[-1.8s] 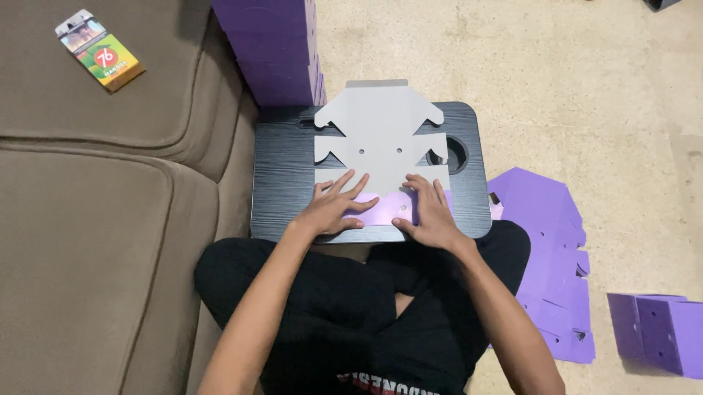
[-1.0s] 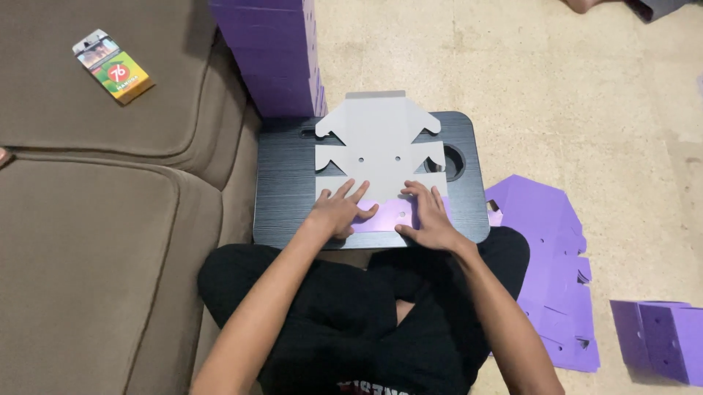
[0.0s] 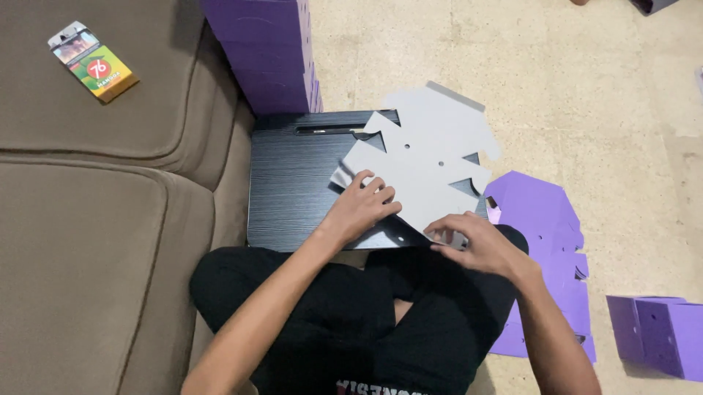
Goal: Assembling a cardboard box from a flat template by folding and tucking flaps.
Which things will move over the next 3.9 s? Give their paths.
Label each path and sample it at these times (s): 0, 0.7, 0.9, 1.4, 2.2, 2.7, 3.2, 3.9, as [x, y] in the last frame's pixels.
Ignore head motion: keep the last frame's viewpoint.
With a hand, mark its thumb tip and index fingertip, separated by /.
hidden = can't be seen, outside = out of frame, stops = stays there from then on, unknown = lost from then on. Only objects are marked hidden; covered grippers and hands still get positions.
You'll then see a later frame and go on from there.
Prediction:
purple and grey foldable cardboard box: [420, 167] [424, 201] [413, 195] [404, 197] stops
left hand: [387, 209]/[392, 208] [335, 220]/[353, 213] [315, 240]/[337, 227] [321, 225]/[315, 193] [325, 233]/[326, 214] [318, 236]/[325, 216] [312, 241]/[323, 221] [325, 208]/[316, 206]
right hand: [433, 250]/[425, 231] [375, 224]/[388, 190] [367, 217]/[379, 184] [355, 222]/[368, 186] [328, 233]/[362, 182] [332, 232]/[363, 183] [336, 235]/[362, 186] [340, 212]/[364, 187]

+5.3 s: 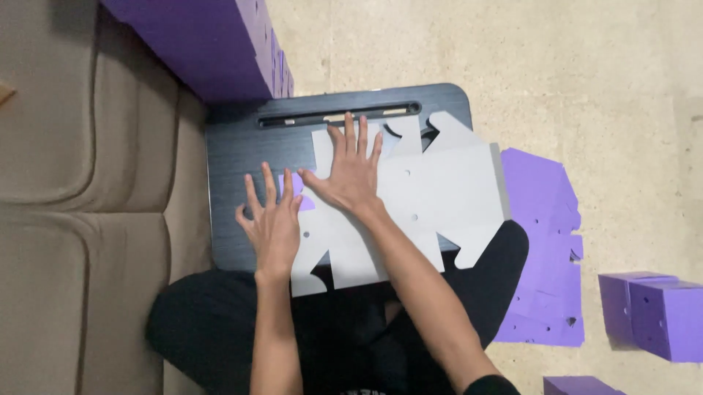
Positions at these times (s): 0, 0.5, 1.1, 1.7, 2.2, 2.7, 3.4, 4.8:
purple and grey foldable cardboard box: [389, 199] [388, 196] [387, 200] [389, 203] [388, 199] [381, 198] [382, 191] [377, 179]
left hand: [299, 197]/[288, 171] [296, 199]/[291, 169] [301, 199]/[287, 172] [305, 199]/[290, 175] [300, 193]/[289, 174] [327, 184]/[311, 149] [339, 231]/[341, 222] [349, 206]/[334, 198]
right hand: [296, 174]/[329, 128] [297, 169]/[330, 126] [295, 170]/[332, 126] [305, 171]/[339, 118] [412, 260]/[410, 228] [412, 271]/[402, 241] [425, 245]/[416, 237] [406, 208]/[403, 195]

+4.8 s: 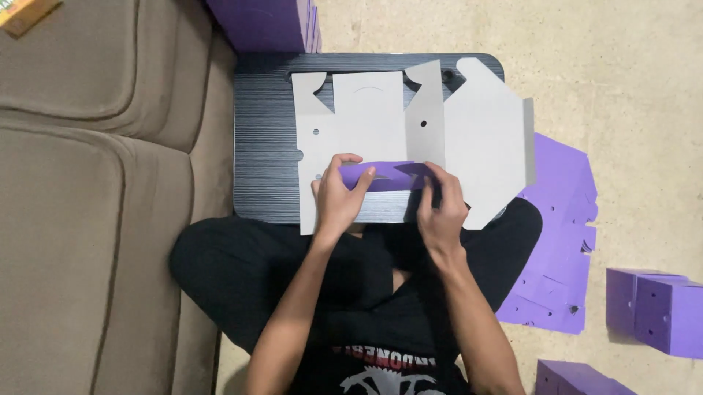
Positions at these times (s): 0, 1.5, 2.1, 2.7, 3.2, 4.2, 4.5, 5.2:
purple and grey foldable cardboard box: [404, 146] [395, 144] [416, 135] [413, 120] [410, 117] [411, 146] [423, 129] [368, 149]
left hand: [373, 170]/[359, 161] [378, 185]/[371, 184] [297, 203]/[311, 188] [327, 130]/[324, 123] [343, 132]/[342, 117] [406, 200]/[400, 192] [409, 177]/[405, 170] [369, 171]/[378, 169]
right hand: [430, 179]/[429, 164] [405, 197]/[395, 174] [431, 165]/[416, 156] [435, 143]/[418, 132] [429, 146]/[408, 141] [441, 188]/[453, 146] [461, 159]/[466, 125] [410, 121]/[404, 112]

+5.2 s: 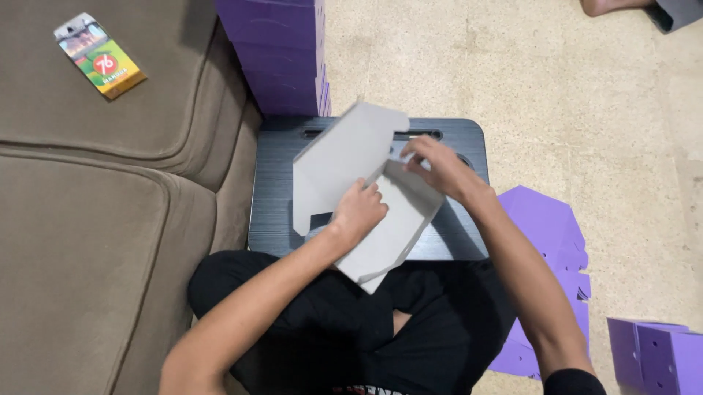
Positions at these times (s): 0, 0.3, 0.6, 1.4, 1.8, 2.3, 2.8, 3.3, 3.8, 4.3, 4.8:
purple and grey foldable cardboard box: [371, 192] [373, 186] [355, 195] [356, 196] [358, 184] [350, 181] [353, 182] [350, 178] [352, 176] stops
left hand: [372, 211]/[380, 210] [367, 230]/[375, 227] [344, 235]/[360, 219] [344, 264]/[366, 220] [350, 262]/[383, 226] [367, 217]/[366, 210] [374, 217]/[373, 207] [374, 223]/[378, 211] [353, 253]/[350, 234] [354, 231]/[356, 197] [343, 227]/[345, 179]
right hand: [407, 168]/[402, 161] [395, 155]/[392, 154] [390, 167]/[365, 151] [397, 281]/[399, 250] [411, 239]/[396, 223] [416, 252]/[417, 242] [404, 217]/[397, 199] [393, 224]/[385, 203] [397, 216]/[396, 208] [414, 177]/[401, 178] [403, 187]/[392, 183]

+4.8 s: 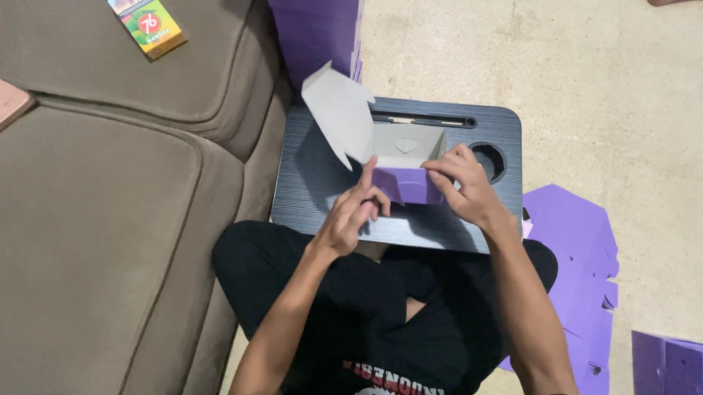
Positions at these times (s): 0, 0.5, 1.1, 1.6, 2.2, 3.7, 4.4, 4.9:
purple and grey foldable cardboard box: [384, 151] [376, 155] [384, 165] [398, 164] [399, 161] [402, 178] stops
left hand: [368, 206]/[373, 157] [384, 178]/[368, 161] [369, 211]/[375, 198] [369, 184]/[366, 178] [367, 165]/[342, 159] [354, 199]/[370, 169] [374, 215]/[378, 188] [375, 209]/[377, 182]
right hand: [432, 172]/[421, 166] [416, 176]/[406, 175] [383, 220]/[376, 200] [449, 167]/[456, 149] [444, 164]/[452, 149] [441, 202]/[440, 173] [438, 211]/[441, 189] [444, 210]/[439, 198]

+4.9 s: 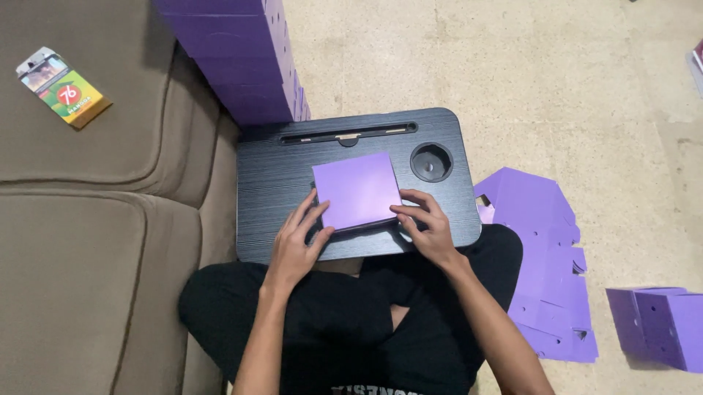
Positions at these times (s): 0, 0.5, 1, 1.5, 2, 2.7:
purple and grey foldable cardboard box: [356, 193] [416, 183] outside outside outside outside
left hand: [332, 227]/[329, 201] [382, 209]/[368, 180] [458, 232]/[461, 215] [438, 238]/[446, 218] [433, 236]/[440, 217] [430, 240]/[436, 217]
right hand: [400, 215]/[393, 204] [460, 214]/[455, 191] outside outside outside outside

